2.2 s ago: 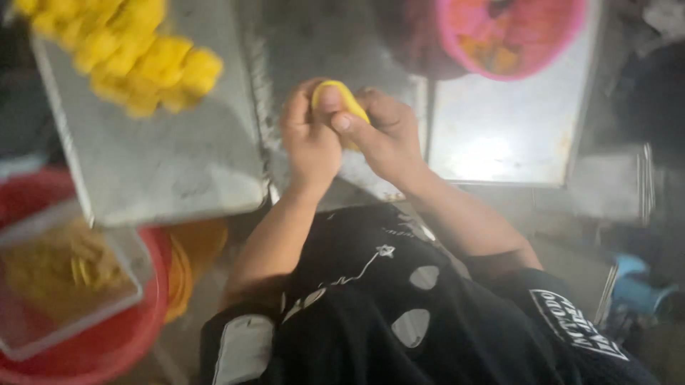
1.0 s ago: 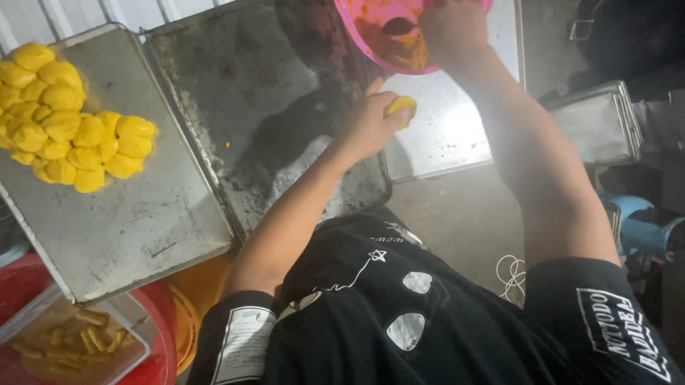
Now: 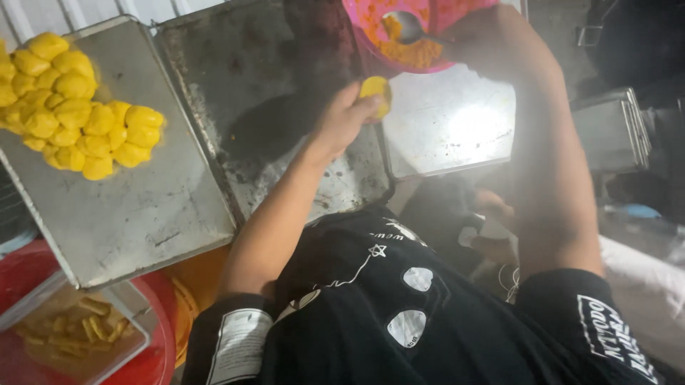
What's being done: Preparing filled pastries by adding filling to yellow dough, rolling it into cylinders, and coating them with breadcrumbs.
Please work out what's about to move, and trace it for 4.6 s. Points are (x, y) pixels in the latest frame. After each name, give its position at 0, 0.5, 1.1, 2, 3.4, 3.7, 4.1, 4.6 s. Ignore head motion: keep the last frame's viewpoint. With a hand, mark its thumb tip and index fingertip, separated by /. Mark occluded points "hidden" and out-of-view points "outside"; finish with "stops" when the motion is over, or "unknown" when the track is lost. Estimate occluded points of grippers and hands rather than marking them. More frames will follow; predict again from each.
yellow dough piece: (376, 96) (364, 85) (325, 77) (316, 127) hidden (304, 149) (301, 113) (296, 100)
metal spoon: (413, 31) (381, 82) (453, 93) (406, 24) stops
left hand: (380, 99)/(386, 89) (341, 83)/(356, 73) (301, 80)/(313, 69) (313, 160)/(307, 98) unknown
right hand: (449, 51)/(447, 43) (414, 105)/(413, 101) (455, 97)/(457, 101) (339, 157)/(319, 99) (340, 104)/(342, 95) (270, 114)/(271, 104) (244, 89)/(259, 79) (330, 138)/(313, 125)

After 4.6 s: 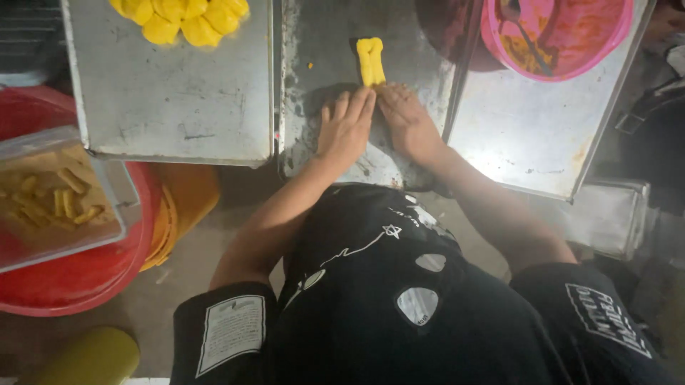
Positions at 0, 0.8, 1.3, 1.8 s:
yellow dough piece: (371, 62) (373, 72) (371, 82) (377, 82)
left hand: (367, 118)/(368, 90) (357, 60)/(359, 43) (370, 74)/(365, 59) (369, 93)/(368, 68)
right hand: (388, 114)/(378, 94) (383, 51)/(378, 35) (382, 79)/(376, 62) (379, 94)/(381, 66)

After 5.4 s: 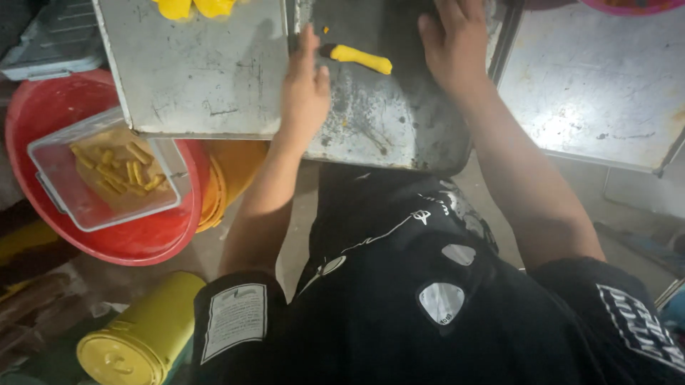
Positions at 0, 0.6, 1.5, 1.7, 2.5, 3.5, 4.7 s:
yellow dough piece: (362, 59) (366, 50) (368, 59) (372, 62) (179, 222) hidden hidden
batch of yellow dough rolls: (118, 170) (118, 170) (118, 170) (118, 170) (118, 170) hidden (296, 139)
left hand: (326, 67)/(309, 25) (340, 59)/(345, 27) (328, 79)/(319, 36) (353, 76)/(358, 50) (194, 220)/(183, 208) (255, 298)/(244, 295) (275, 147)/(269, 151)

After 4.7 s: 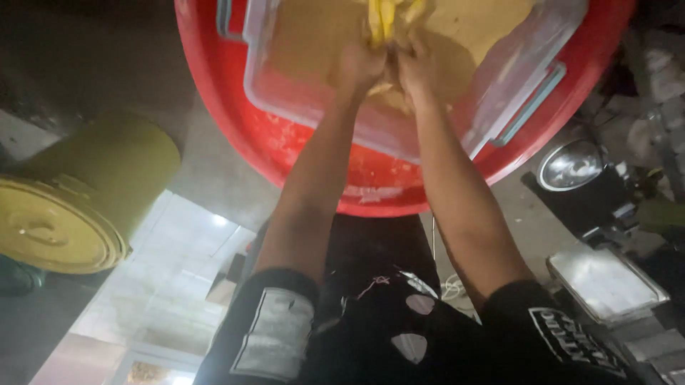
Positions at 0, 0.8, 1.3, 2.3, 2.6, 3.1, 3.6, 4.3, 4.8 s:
batch of yellow dough rolls: (389, 27) (400, 57) (404, 81) (398, 80) (393, 80) (371, 61) (346, 45) (365, 22) outside
left hand: (393, 38)/(371, 26) (389, 63)/(378, 53) (374, 47)/(367, 43) (380, 53)/(368, 38) (405, 69)/(398, 60) (343, 36)/outside outside (356, 24)/outside outside
right hand: (403, 46)/(414, 35) (417, 72)/(432, 59) (465, 70)/(475, 63) (452, 61)/(456, 52) (410, 91)/(433, 49) (423, 68)/(444, 60) (367, 73)/(383, 44) (391, 38)/(403, 17) (444, 3)/outside

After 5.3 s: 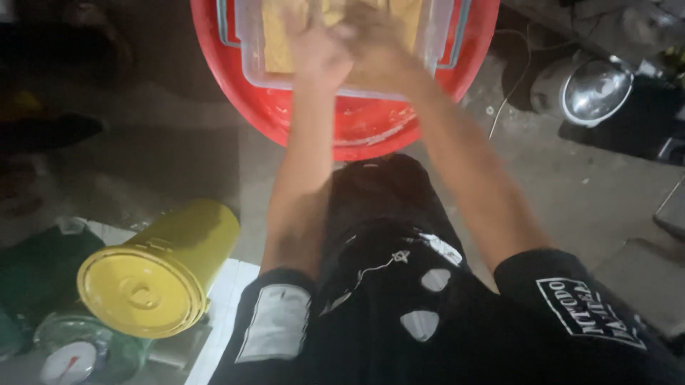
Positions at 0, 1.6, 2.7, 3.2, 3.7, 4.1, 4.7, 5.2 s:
batch of yellow dough rolls: (334, 15) (269, 12) stops
right hand: (365, 52)/(369, 33) outside outside outside outside outside outside outside

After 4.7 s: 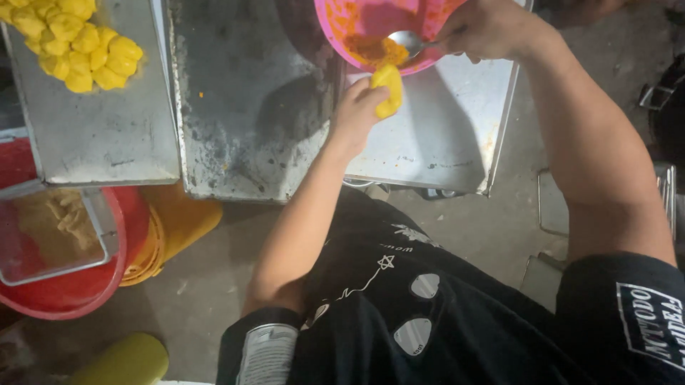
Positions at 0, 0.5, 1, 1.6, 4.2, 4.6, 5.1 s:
metal spoon: (412, 44) (348, 92) (398, 89) (320, 83) stops
yellow dough piece: (386, 89) (327, 108) (224, 121) (184, 171) (226, 135) (216, 134) (218, 146)
left hand: (382, 92)/(387, 85) (302, 98)/(318, 83) (206, 118)/(220, 102) (176, 194)/(177, 144) (270, 183)/(243, 146) (246, 176)/(235, 155) (211, 139)/(197, 123)
right hand: (442, 49)/(438, 42) (380, 116)/(379, 113) (406, 126)/(405, 128) (206, 165)/(215, 153) (213, 116)/(217, 105) (253, 182)/(229, 169) (229, 135)/(222, 117)

